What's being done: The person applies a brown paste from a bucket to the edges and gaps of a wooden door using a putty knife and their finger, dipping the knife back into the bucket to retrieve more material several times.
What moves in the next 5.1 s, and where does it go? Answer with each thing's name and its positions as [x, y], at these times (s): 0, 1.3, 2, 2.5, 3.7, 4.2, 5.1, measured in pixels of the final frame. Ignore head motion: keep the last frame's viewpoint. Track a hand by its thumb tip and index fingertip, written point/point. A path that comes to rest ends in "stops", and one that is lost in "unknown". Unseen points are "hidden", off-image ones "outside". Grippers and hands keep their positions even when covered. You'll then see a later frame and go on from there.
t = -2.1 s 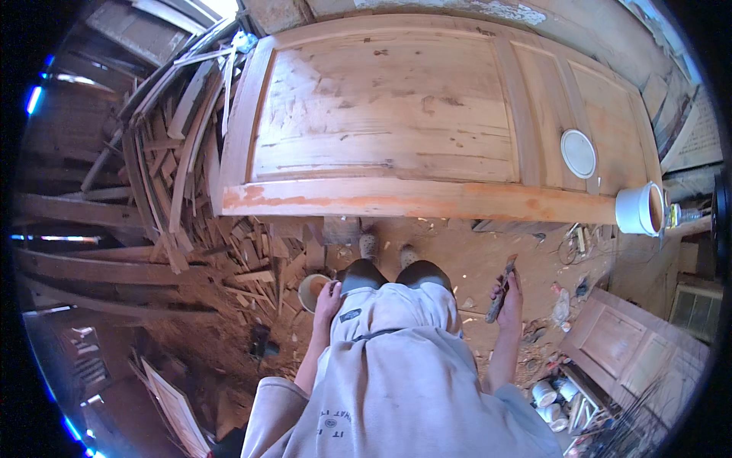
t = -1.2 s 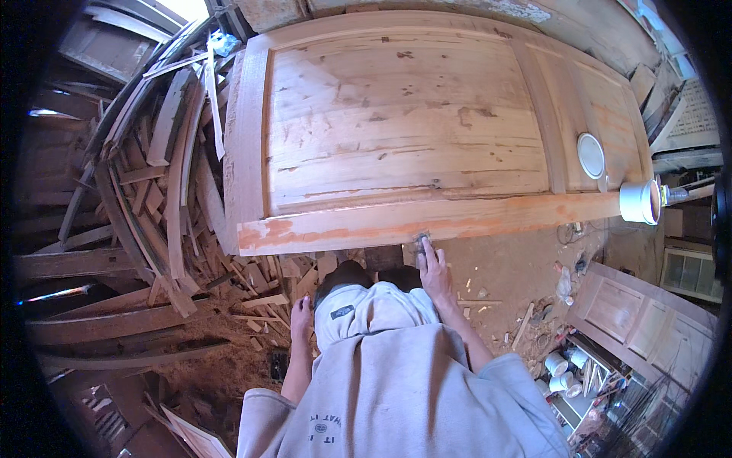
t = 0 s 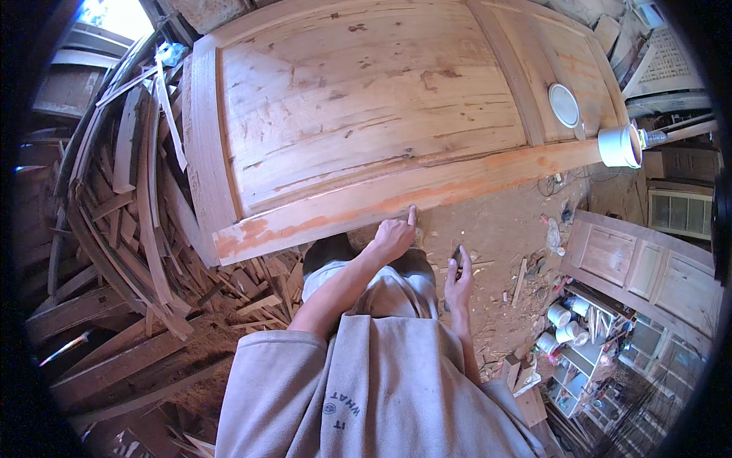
putty knife with metal blade: [457, 262] [430, 249] [411, 234] [413, 224] [435, 228] [429, 213] [410, 219]
left hand: [411, 233]/[411, 204] [316, 310]/[314, 313] [327, 306]/[325, 309] [310, 305]/[308, 307] unknown
right hand: [454, 262]/[461, 250] [424, 251]/[432, 236] [404, 242]/[408, 225] [419, 237]/[409, 224] [431, 235]/[430, 217] [431, 223]/[423, 210] [412, 230]/[408, 215]

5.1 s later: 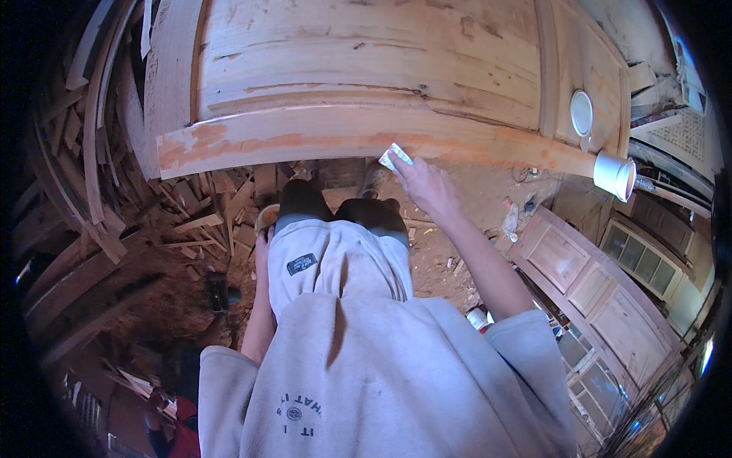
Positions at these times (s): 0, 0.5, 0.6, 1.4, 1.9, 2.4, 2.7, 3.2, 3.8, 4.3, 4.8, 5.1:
putty knife with metal blade: [400, 163] [462, 177] [446, 196] [458, 267] [489, 282] [515, 241] [541, 230] [568, 192] [550, 182] [577, 186] [570, 175] [574, 180]
right hand: [400, 175]/[398, 157] [460, 184]/[459, 167] [445, 201]/[451, 182] [470, 256]/[463, 258] [504, 274]/[497, 272] [524, 236]/[514, 240] [551, 222]/[542, 224] [567, 188]/[564, 189] [551, 179]/[548, 181] [582, 188]/[577, 191] [572, 174]/[572, 172] [574, 182]/[571, 185]

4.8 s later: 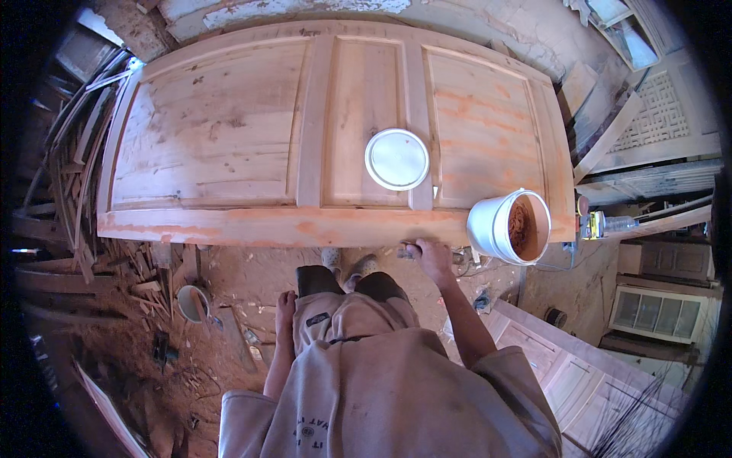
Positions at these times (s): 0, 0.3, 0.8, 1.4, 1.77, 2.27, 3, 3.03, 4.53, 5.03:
putty knife with metal blade: [411, 251] [410, 257] [525, 262] [523, 220] [527, 231] [516, 212] [529, 220] [528, 221] [527, 239] [517, 236]
left hand: [291, 291]/[292, 292] [291, 289]/[293, 291] [306, 262]/[308, 264] [340, 285]/[339, 286] [330, 294]/[330, 296] [321, 282]/[322, 284] [321, 282]/[322, 282] [321, 282]/[321, 282] [352, 280]/[352, 280] [350, 330]/[349, 331]
right hand: [409, 248]/[419, 246] [405, 258]/[410, 265] [524, 286]/[532, 265] [527, 220]/[526, 218] [531, 232]/[526, 230] [519, 215]/[518, 216] [531, 224]/[526, 220] [532, 226]/[527, 223] [530, 245]/[524, 232] [530, 233]/[507, 235]

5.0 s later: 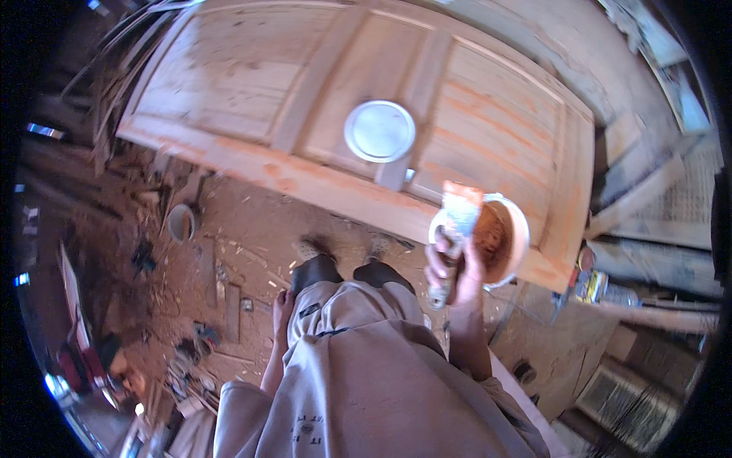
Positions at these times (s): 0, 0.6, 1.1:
putty knife with metal blade: [454, 235] [252, 262] [164, 237]
left hand: [286, 293]/[288, 294] [250, 319]/[255, 319] [261, 331]/[269, 333]
right hand: [472, 236]/[442, 229] [259, 243]/[252, 275] [159, 213]/[168, 244]

